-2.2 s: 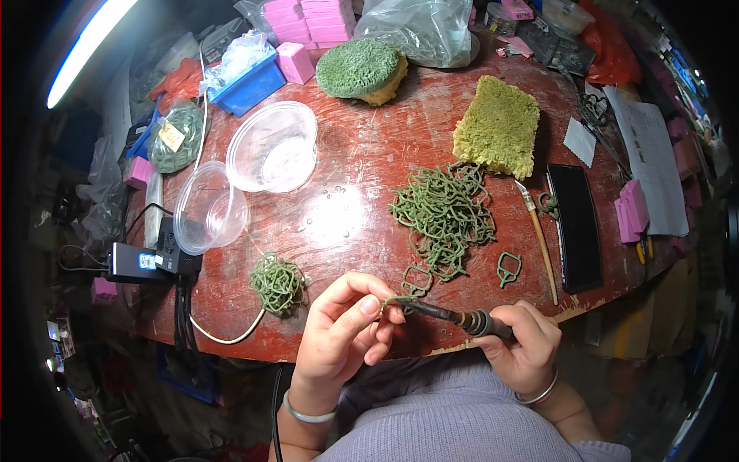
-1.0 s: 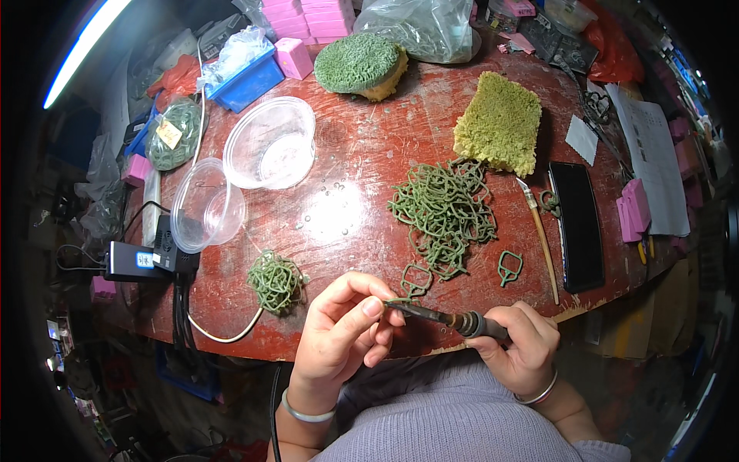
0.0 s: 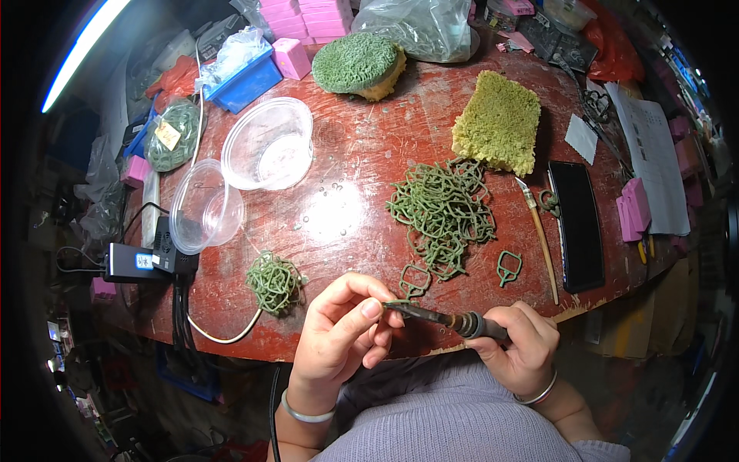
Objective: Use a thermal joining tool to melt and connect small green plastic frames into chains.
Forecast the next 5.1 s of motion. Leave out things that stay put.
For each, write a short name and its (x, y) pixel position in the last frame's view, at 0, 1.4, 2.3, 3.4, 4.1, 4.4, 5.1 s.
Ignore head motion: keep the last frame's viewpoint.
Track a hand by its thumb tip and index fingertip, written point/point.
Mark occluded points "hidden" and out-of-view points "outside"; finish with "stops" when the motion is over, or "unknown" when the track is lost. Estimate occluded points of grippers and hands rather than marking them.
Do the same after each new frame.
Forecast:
soldering iron: (457, 321) (459, 322) (489, 324) hidden (492, 319) (488, 323) (479, 331)
right hand: (463, 341)/(491, 321) (464, 341)/(492, 321) (490, 343)/(517, 324) unknown

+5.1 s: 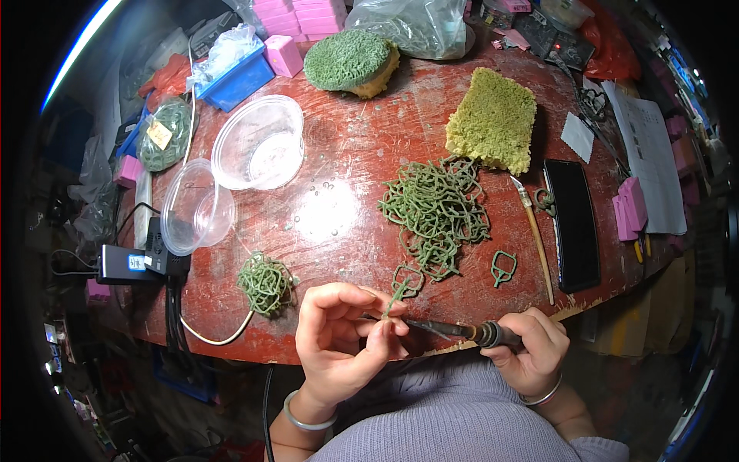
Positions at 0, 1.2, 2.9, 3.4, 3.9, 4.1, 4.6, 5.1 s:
soldering iron: (473, 333) (460, 332) (464, 333) (465, 333) (466, 333) (467, 334) (473, 332) (490, 325)
left hand: (389, 326)/(361, 295) (394, 329)/(365, 297) (395, 328)/(364, 298) (395, 329)/(364, 299) (394, 329)/(363, 299) (395, 328)/(364, 298) (395, 328)/(363, 298) (371, 326)/(362, 285)

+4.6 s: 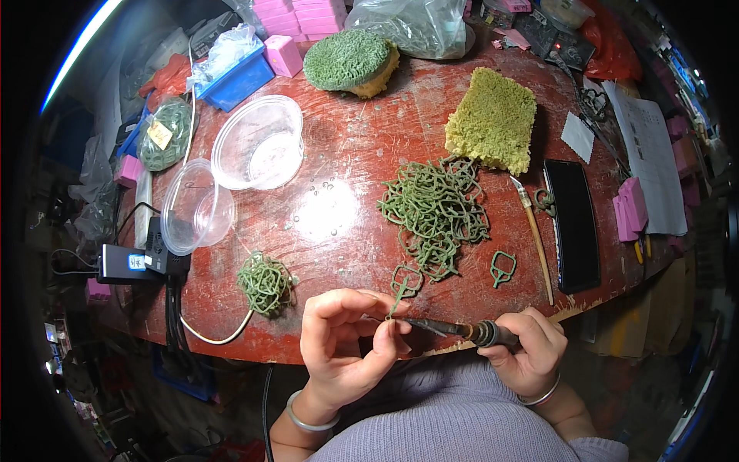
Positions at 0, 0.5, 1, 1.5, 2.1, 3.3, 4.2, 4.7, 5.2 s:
soldering iron: (472, 331) (489, 324) (480, 316) (478, 317) (426, 280) (478, 307) (459, 311) stops
small green plastic frame link: (398, 299) (396, 300) (380, 292) (384, 293) (412, 308) (387, 304) (396, 309) stops
left hand: (394, 327)/(363, 297) (371, 325)/(362, 284) (349, 327)/(356, 278) (353, 325)/(362, 279) (374, 335)/(390, 287) (388, 324)/(391, 274) (401, 328)/(398, 270) stops
right hand: (473, 349)/(499, 325) (481, 343)/(506, 319) (481, 334)/(505, 316) (478, 336)/(502, 316) (435, 325)/(439, 307) (481, 327)/(502, 307) (467, 330)/(492, 314) (465, 329)/(489, 315) unknown

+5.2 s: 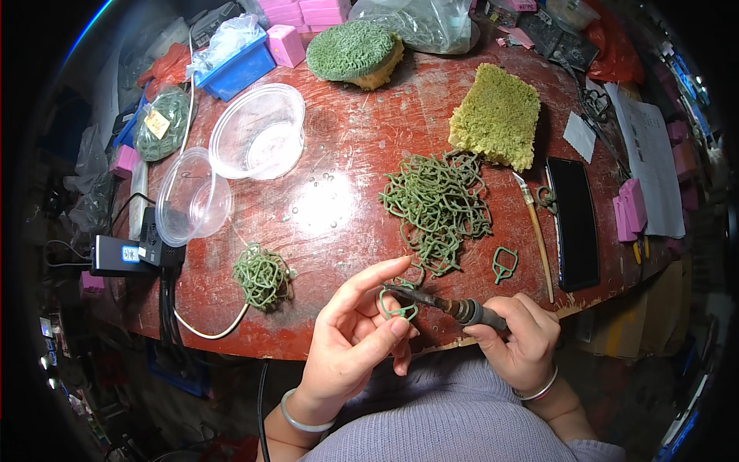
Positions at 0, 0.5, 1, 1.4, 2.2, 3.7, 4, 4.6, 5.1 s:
soldering iron: (459, 306) (462, 305) (465, 304) (478, 301) (485, 296) stops
small green plastic frame link: (411, 274) (411, 274) (411, 274) (411, 274) (411, 274) (399, 285) (416, 287) (388, 292) (382, 283)
left hand: (404, 323)/(397, 261) (404, 323)/(397, 261) (404, 326)/(389, 258) (282, 315)/(228, 270) outside (376, 306)/(362, 303) (396, 307)/(379, 296) (370, 310)/(352, 293) (355, 309)/(335, 287)

